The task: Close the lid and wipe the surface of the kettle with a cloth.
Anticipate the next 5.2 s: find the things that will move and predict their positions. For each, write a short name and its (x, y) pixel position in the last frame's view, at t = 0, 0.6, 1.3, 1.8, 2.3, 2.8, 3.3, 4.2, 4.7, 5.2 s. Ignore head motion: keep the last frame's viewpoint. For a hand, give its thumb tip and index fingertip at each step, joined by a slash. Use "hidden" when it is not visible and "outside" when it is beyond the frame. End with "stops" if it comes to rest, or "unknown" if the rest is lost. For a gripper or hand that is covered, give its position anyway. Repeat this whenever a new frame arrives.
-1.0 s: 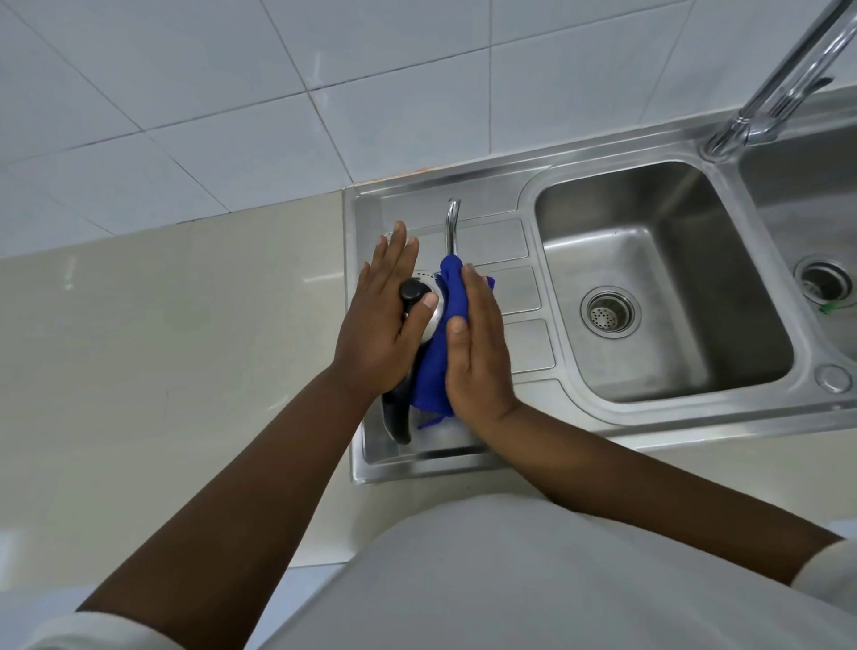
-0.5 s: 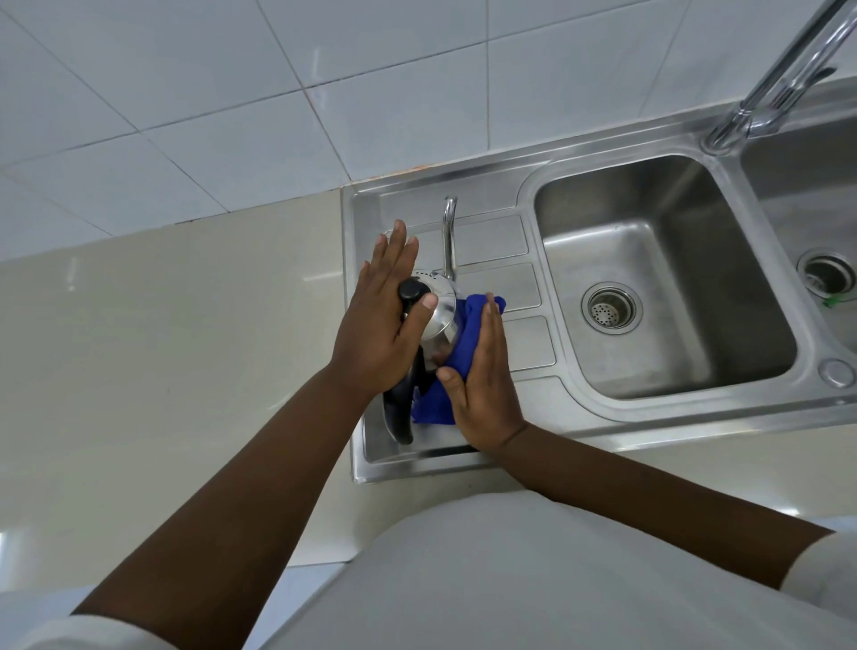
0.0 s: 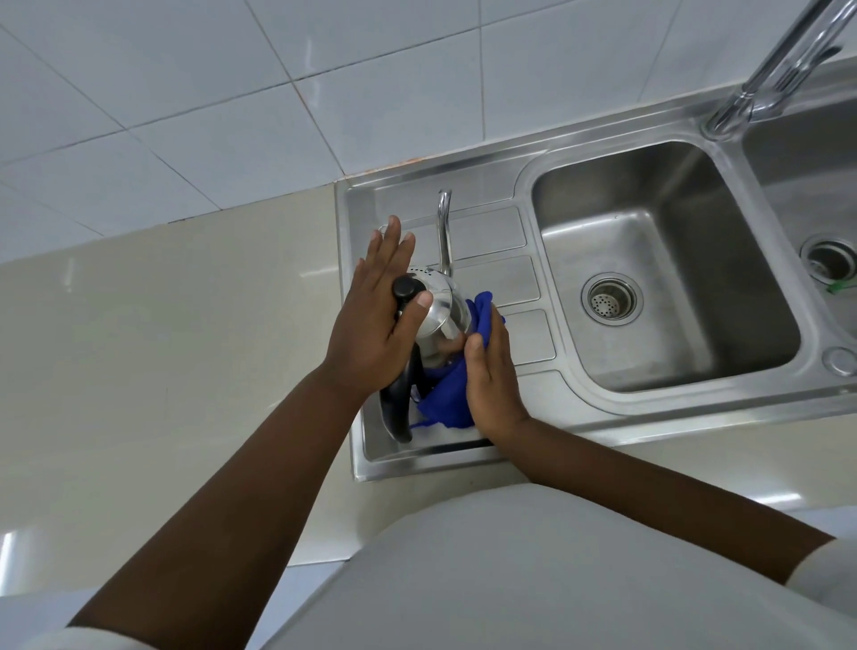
blue cloth: (459, 371) (466, 356) (465, 359) (460, 356) (455, 316) (446, 340) (443, 332) (530, 403) (529, 380) (522, 373)
left hand: (421, 288)/(407, 238) (426, 280)/(396, 228) (430, 272)/(406, 221) (429, 269)/(409, 220) (432, 281)/(419, 222) (432, 287)/(418, 227) (434, 289)/(434, 235) (437, 293)/(435, 233) stops
right hand: (470, 331)/(483, 302) (477, 276)/(448, 296) (476, 314)/(477, 295) (463, 303)/(451, 299) (441, 260)/(424, 248) (430, 358)/(462, 291) (438, 358)/(452, 294) (527, 401)/(536, 377) (504, 392)/(512, 341) (506, 343)/(516, 305)

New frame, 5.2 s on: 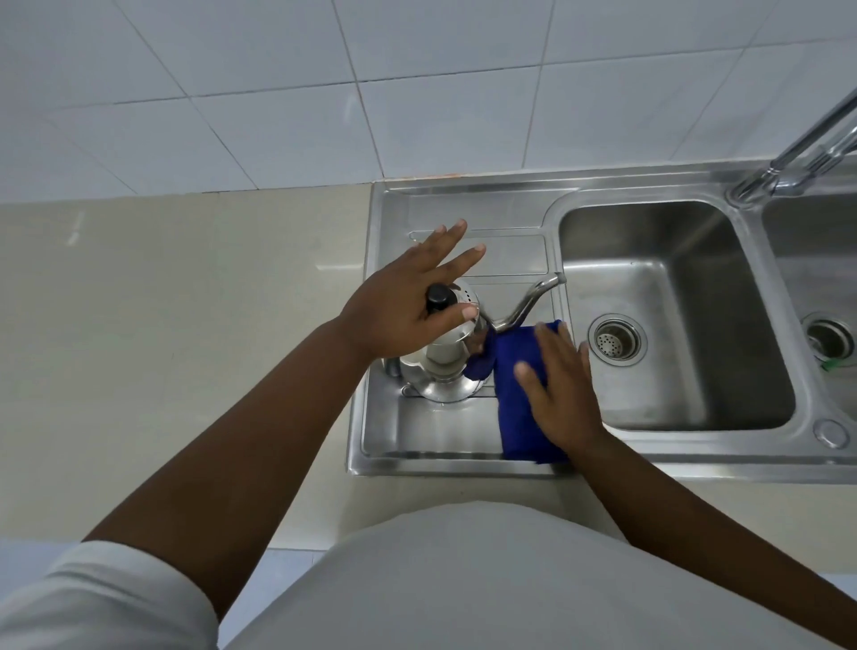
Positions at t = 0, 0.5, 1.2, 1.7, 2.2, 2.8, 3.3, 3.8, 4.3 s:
steel gooseneck kettle: (445, 343) (446, 344) (442, 342) (444, 343) (445, 342) (390, 315) (260, 306) (225, 313) (222, 319)
left hand: (470, 304)/(476, 245) (472, 312)/(481, 252) (357, 352)/(352, 316) (352, 352)/(353, 322) (355, 351)/(351, 324) (298, 329)/(292, 304) (178, 321)/(167, 294) (151, 324)/(143, 298) (151, 329)/(137, 302)
right hand: (520, 362)/(533, 328) (516, 317)/(510, 318) (519, 320)/(513, 314) (530, 336)/(523, 324) (534, 336)/(528, 317) (484, 302)/(474, 288) (340, 286)/(328, 269) (290, 301)/(284, 291) (292, 309)/(289, 301)

